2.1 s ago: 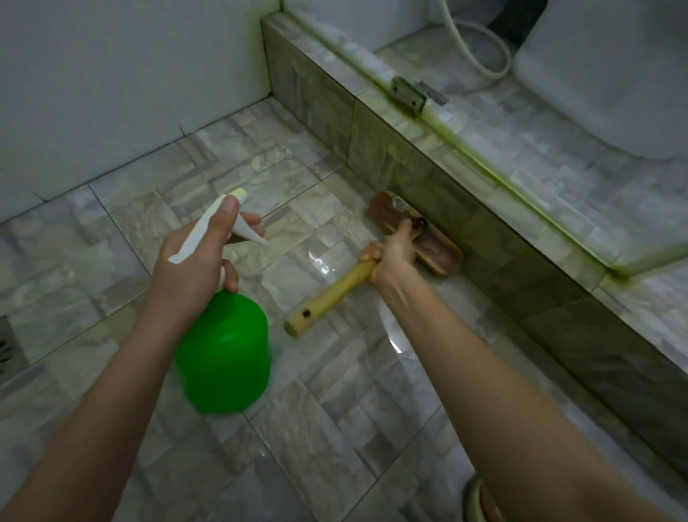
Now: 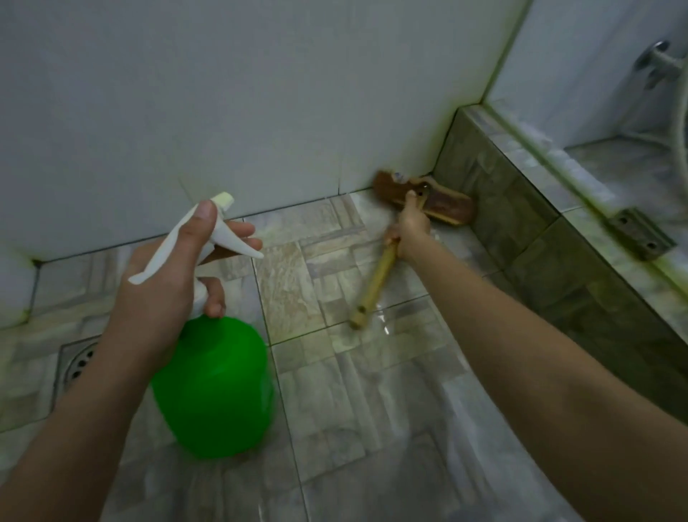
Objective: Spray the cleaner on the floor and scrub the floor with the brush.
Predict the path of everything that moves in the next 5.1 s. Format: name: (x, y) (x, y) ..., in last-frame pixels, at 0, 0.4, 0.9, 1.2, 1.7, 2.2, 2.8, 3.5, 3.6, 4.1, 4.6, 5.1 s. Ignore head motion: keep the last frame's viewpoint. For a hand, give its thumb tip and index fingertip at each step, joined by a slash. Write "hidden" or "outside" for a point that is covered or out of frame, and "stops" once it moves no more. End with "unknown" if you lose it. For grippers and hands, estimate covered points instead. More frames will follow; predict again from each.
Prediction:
green spray bottle: (212, 350) (212, 353) (168, 371) (137, 379) (51, 446) outside outside hidden hidden hidden hidden hidden
wooden scrub brush: (417, 205) (412, 207) (375, 199) (355, 201) (309, 213) (247, 232) (82, 271) outside outside outside outside outside
left hand: (202, 195)/(250, 210) (207, 192)/(251, 203) (146, 208)/(205, 223) (103, 199)/(169, 209) (10, 256)/(75, 252) outside unknown
right hand: (409, 192)/(392, 215) (415, 235)/(414, 192) (387, 220)/(375, 183) (364, 222)/(354, 188) (309, 236)/(306, 208) (247, 258)/(241, 217) (90, 290)/(78, 249) outside outside outside outside outside

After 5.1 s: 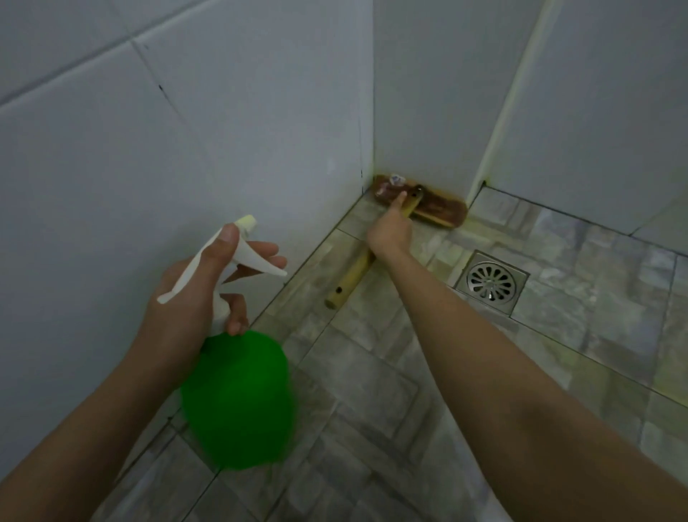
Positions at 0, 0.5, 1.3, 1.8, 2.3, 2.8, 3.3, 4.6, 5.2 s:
green spray bottle: (235, 362) (204, 394) (309, 423) (370, 507) outside outside outside outside outside
wooden scrub brush: (412, 207) (431, 235) (446, 260) (583, 332) outside outside outside outside outside
left hand: (234, 217)/(273, 242) (202, 234)/(257, 264) (329, 263)/(360, 271) (422, 322)/(468, 350) (533, 392)/(494, 392) outside outside outside outside
right hand: (385, 228)/(407, 192) (437, 254)/(428, 217) (463, 276)/(440, 248) (598, 356)/(582, 309) outside outside outside outside outside

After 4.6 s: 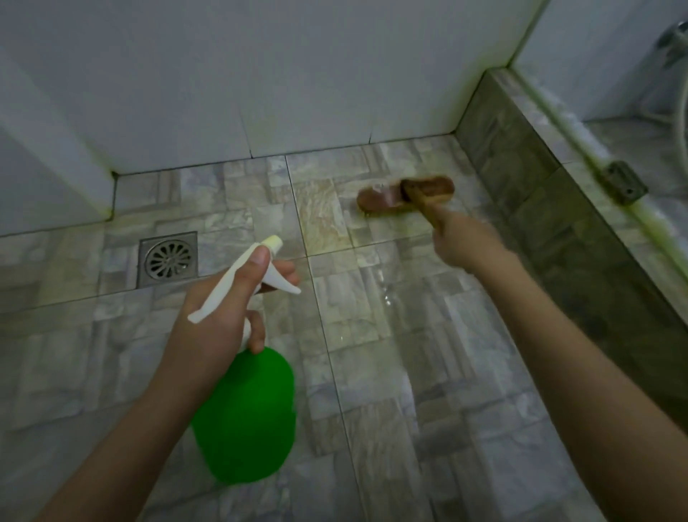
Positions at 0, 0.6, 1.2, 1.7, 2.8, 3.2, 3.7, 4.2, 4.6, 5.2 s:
green spray bottle: (244, 380) (233, 383) (269, 458) (291, 486) outside outside outside outside outside (130, 507)
wooden scrub brush: (414, 198) (349, 179) (464, 236) (423, 283) (457, 430) (408, 400) (265, 345) (317, 326) (347, 300) (385, 270)
left hand: (260, 247)/(302, 266) (242, 233)/(283, 247) (318, 287)/(340, 306) (348, 319)/(379, 338) (264, 429)/(309, 438) (218, 433)/(261, 444) (142, 401)/(196, 421) (154, 374)/(205, 366) (168, 337)/(216, 335) (135, 313)/(179, 304)
right hand: (444, 227)/(420, 190) (381, 206)/(343, 165) (511, 271)/(492, 236) (500, 307)/(470, 271) (537, 447)/(485, 408) (480, 408)/(437, 377) (333, 368)/(296, 340) (383, 346)/(348, 315) (409, 322)/(377, 289) (445, 290)/(411, 258)

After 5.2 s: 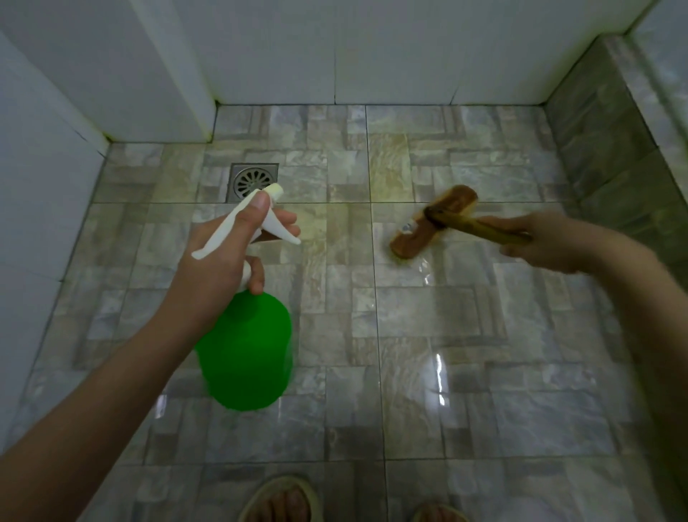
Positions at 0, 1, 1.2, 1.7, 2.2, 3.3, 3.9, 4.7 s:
green spray bottle: (244, 320) (150, 361) (135, 371) (128, 372) (159, 363) (129, 399) (80, 485) outside
wooden scrub brush: (445, 220) (302, 226) (300, 233) (258, 188) (278, 192) (371, 279) (252, 272) (205, 239)
left hand: (265, 186)/(290, 192) (158, 218)/(201, 241) (128, 238)/(188, 258) (109, 234)/(163, 236) (148, 227)/(195, 239) (142, 262)/(185, 268) (104, 311)/(157, 324) outside
right hand: (499, 246)/(472, 212) (352, 245)/(328, 218) (341, 257)/(318, 231) (295, 206)/(278, 189) (321, 199)/(296, 180) (432, 301)/(399, 269) (296, 293)/(253, 263) (241, 268)/(231, 245)

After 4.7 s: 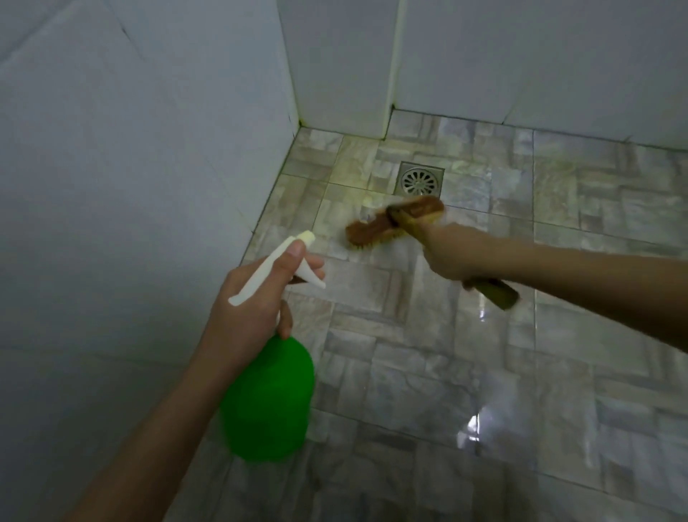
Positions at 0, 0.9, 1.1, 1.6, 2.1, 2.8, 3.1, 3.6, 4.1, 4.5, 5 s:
green spray bottle: (269, 365) (207, 325) (194, 323) (190, 321) (169, 329) (201, 299) (221, 293) (271, 271) (327, 262) (330, 254) (316, 253)
wooden scrub brush: (403, 221) (365, 209) (352, 274) (331, 259) (348, 253) (309, 177) (382, 171) (445, 174) (470, 178) (475, 208) (457, 166)
left hand: (298, 232)/(326, 265) (233, 194)/(259, 214) (208, 196)/(247, 208) (200, 193)/(235, 213) (175, 200)/(213, 217) (200, 193)/(247, 215) (208, 185)/(245, 250) (312, 157)/(327, 180) (390, 164)/(380, 204) (386, 154)/(382, 190) (347, 146)/(355, 174)
right hand: (436, 252)/(419, 231) (367, 244)/(372, 205) (352, 325)/(360, 264) (337, 312)/(335, 246) (395, 293)/(372, 256) (355, 182)/(338, 167) (430, 182)/(410, 166) (480, 205)/(473, 180) (487, 210)/(489, 183) (490, 235)/(476, 198) (456, 197)/(469, 154)

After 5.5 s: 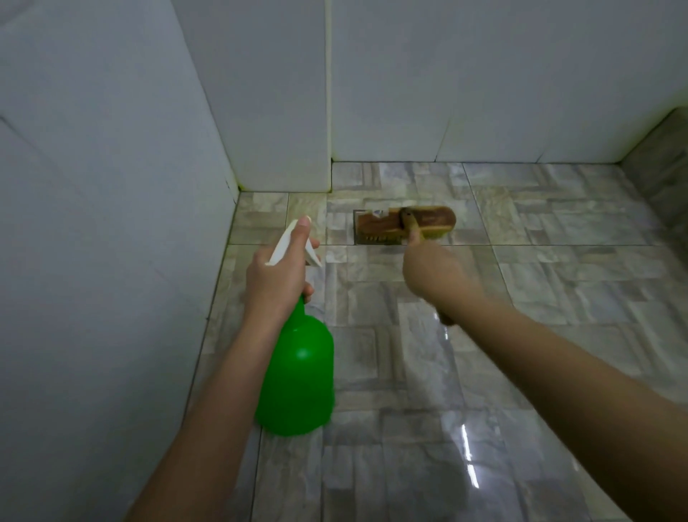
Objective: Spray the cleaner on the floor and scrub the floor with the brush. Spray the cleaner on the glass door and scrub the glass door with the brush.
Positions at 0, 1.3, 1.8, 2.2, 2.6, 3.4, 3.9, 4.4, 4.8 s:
green spray bottle: (296, 338) (334, 334) hidden hidden hidden hidden hidden hidden hidden
wooden scrub brush: (410, 226) (428, 193) outside hidden hidden hidden hidden hidden hidden
left hand: (301, 213)/(319, 239) (335, 201)/(367, 220) unknown
right hand: (419, 262)/(412, 214) (441, 219)/(429, 190) outside unknown

